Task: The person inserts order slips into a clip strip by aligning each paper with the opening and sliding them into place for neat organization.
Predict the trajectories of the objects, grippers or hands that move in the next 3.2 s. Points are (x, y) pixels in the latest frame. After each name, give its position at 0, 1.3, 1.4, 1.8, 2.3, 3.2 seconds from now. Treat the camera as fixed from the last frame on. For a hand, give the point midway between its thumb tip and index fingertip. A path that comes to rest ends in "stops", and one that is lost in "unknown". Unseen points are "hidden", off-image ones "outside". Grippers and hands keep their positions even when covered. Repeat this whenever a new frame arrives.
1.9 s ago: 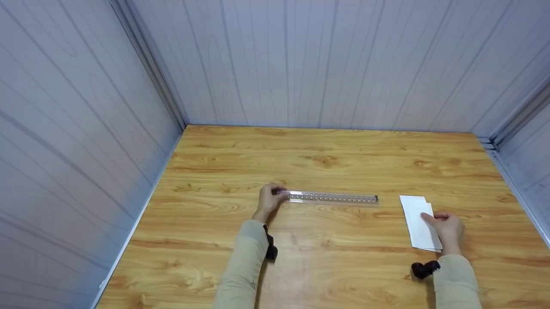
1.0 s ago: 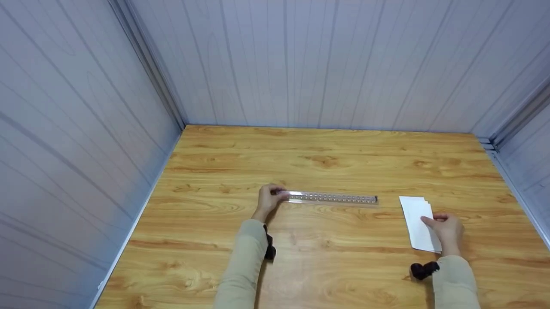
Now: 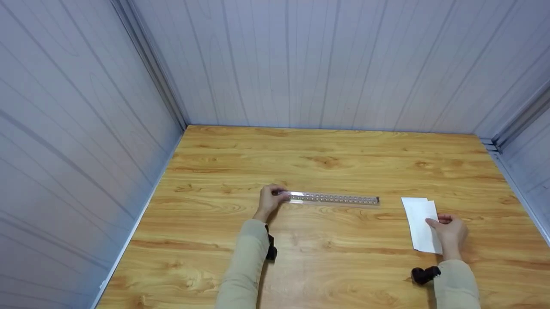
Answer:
white paper order slip: (420, 224) (417, 225) (415, 226) (411, 227) (406, 227) (394, 223)
right hand: (430, 219) (426, 213) (424, 214) (418, 214) (410, 214) (400, 212)

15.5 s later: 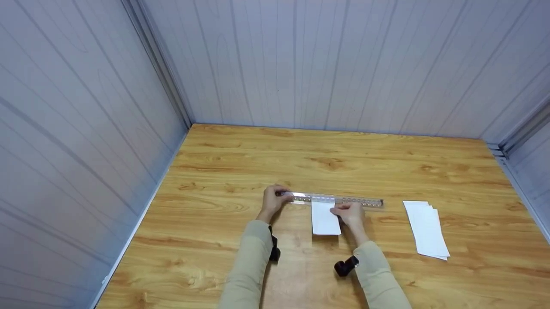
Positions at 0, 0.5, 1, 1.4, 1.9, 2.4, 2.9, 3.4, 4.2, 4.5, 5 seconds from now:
white paper order slip: (325, 216) (320, 216) (318, 215) (315, 215) (311, 215) (307, 215) (303, 215) (301, 215) (298, 214) stops
right hand: (330, 207) (327, 207) (323, 207) (321, 207) (317, 206) (314, 206) (309, 206) (308, 206) (304, 205) stops

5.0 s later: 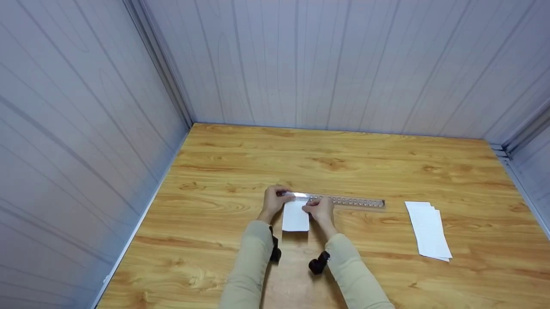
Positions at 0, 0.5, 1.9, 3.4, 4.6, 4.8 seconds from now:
right hand: (302, 205) (302, 205) (302, 206) (333, 208) (374, 211) (382, 212)

